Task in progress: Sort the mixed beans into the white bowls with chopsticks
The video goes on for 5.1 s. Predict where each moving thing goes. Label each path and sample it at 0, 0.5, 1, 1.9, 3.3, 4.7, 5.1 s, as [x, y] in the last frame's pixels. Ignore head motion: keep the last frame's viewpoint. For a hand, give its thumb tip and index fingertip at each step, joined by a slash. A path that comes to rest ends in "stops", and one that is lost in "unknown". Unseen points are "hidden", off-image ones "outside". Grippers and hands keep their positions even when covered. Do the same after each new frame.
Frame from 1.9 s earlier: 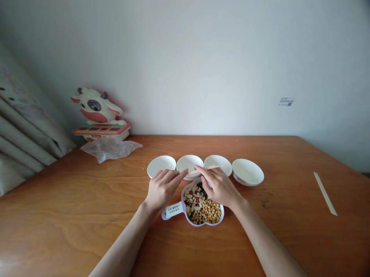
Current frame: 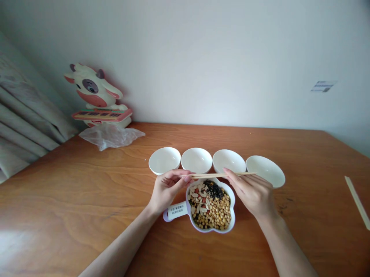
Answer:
pair of wooden chopsticks: [223, 175] [222, 175] [223, 175] [223, 169] [229, 171] [258, 182] [250, 183]
purple flower-shaped bowl of mixed beans: [210, 205] [210, 205] [210, 205] [210, 205] [210, 205] hidden [201, 210]
left hand: [189, 179]/[190, 173] [192, 180]/[192, 176] [194, 181]/[196, 181] [194, 180]/[200, 177] [196, 180]/[197, 178] unknown
right hand: [232, 177]/[225, 170] [232, 178]/[225, 168] [236, 180]/[228, 172] [232, 170]/[232, 165] [232, 175]/[231, 168] [259, 166]/[245, 174] [248, 166]/[232, 179]

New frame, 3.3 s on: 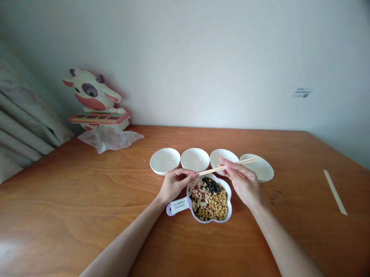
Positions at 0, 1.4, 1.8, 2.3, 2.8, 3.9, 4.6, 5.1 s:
pair of wooden chopsticks: [225, 167] [250, 175] [243, 177] [237, 181] [232, 175] [236, 182] stops
purple flower-shaped bowl of mixed beans: [209, 199] hidden [201, 205] [205, 203] [204, 204] [207, 208] [207, 215] [206, 210]
right hand: [228, 170]/[227, 164] [250, 161]/[239, 169] [241, 162]/[228, 174] [230, 169]/[222, 182] [230, 160]/[222, 178] [230, 167]/[220, 186] [238, 163]/[226, 185] [234, 164]/[220, 182]

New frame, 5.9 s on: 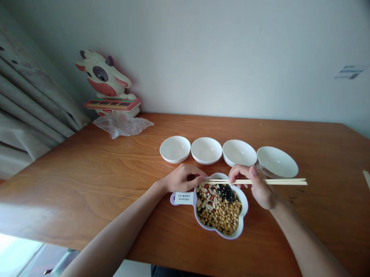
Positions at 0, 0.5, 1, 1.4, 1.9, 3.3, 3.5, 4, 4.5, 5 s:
pair of wooden chopsticks: [252, 182] [252, 176] [250, 172] [249, 178] [249, 175] [256, 187] stops
left hand: [206, 179]/[208, 181] [202, 172]/[194, 183] [202, 172]/[193, 181] stops
right hand: [253, 168]/[234, 186] [254, 160]/[233, 181] [253, 154]/[234, 178] [244, 160]/[230, 181] [244, 158]/[232, 178] [252, 172]/[235, 173] [248, 172]/[234, 173] [251, 170]/[234, 171] [249, 172]/[236, 172] [248, 171]/[234, 171]

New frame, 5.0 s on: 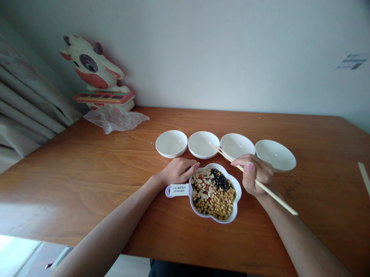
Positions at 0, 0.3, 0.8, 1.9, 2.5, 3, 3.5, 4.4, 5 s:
pair of wooden chopsticks: [253, 178] [255, 176] [260, 165] [251, 167] [246, 177] [256, 201] [248, 180] [244, 187] [243, 187]
pale peanut: [217, 148] [216, 149] [213, 149] [199, 145] stops
left hand: [199, 166]/[191, 174] [199, 166]/[190, 174] [199, 167]/[190, 174] [199, 166]/[191, 174] [196, 168]/[191, 177] [192, 170]/[188, 181] [194, 169]/[190, 179] [193, 169]/[192, 177] [196, 167]/[191, 177]
right hand: [246, 165]/[232, 165] [251, 161]/[234, 164] [264, 148]/[239, 159] [248, 151]/[234, 170] [252, 160]/[234, 178] [256, 184]/[237, 197] [243, 169]/[234, 181] [241, 170]/[225, 187] [244, 171]/[228, 187]

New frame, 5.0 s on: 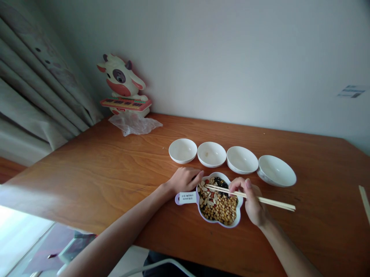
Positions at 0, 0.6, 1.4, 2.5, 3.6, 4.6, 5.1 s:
pair of wooden chopsticks: [246, 196] [252, 197] [250, 209] [260, 197] [256, 187] [278, 181] [266, 176]
pale peanut: hidden hidden hidden [214, 174] [222, 163] [250, 158] hidden
left hand: [204, 174]/[199, 183] [204, 176]/[198, 184] [203, 177]/[200, 184] [203, 177]/[198, 185] [197, 173]/[199, 166] [192, 170]/[191, 162] [203, 176]/[195, 185]
right hand: [248, 182]/[232, 195] [250, 181]/[235, 196] [242, 202]/[230, 202] [272, 185]/[245, 191] [260, 175]/[241, 177] [282, 168]/[262, 169] [270, 160]/[247, 176]

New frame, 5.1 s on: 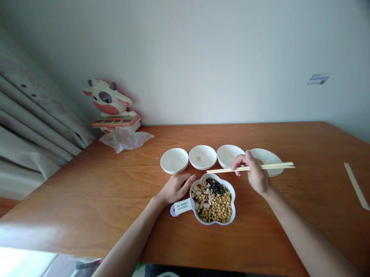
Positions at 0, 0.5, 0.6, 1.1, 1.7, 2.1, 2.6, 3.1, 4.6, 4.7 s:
pair of wooden chopsticks: [249, 168] [238, 182] [233, 185] [231, 193] [236, 192] [244, 184] [254, 178] [253, 179] [248, 180] [253, 179]
pale peanut: hidden hidden hidden hidden hidden [199, 183] [210, 165] [213, 172] stops
left hand: [195, 178]/[190, 189] [196, 179]/[192, 189] [196, 179]/[192, 190] [196, 180]/[192, 189] [196, 180]/[193, 189] [195, 181]/[190, 189] [195, 180]/[189, 189] [196, 187]/[198, 188] [196, 186]/[192, 192] [195, 186]/[189, 192]
right hand: [249, 153]/[233, 171] [238, 167]/[222, 189] [235, 168]/[220, 189] [226, 181]/[214, 197] [230, 180]/[219, 199] [249, 168]/[227, 187] [260, 163]/[234, 175] [246, 166]/[235, 182] [244, 168]/[229, 178] [255, 165]/[234, 178]

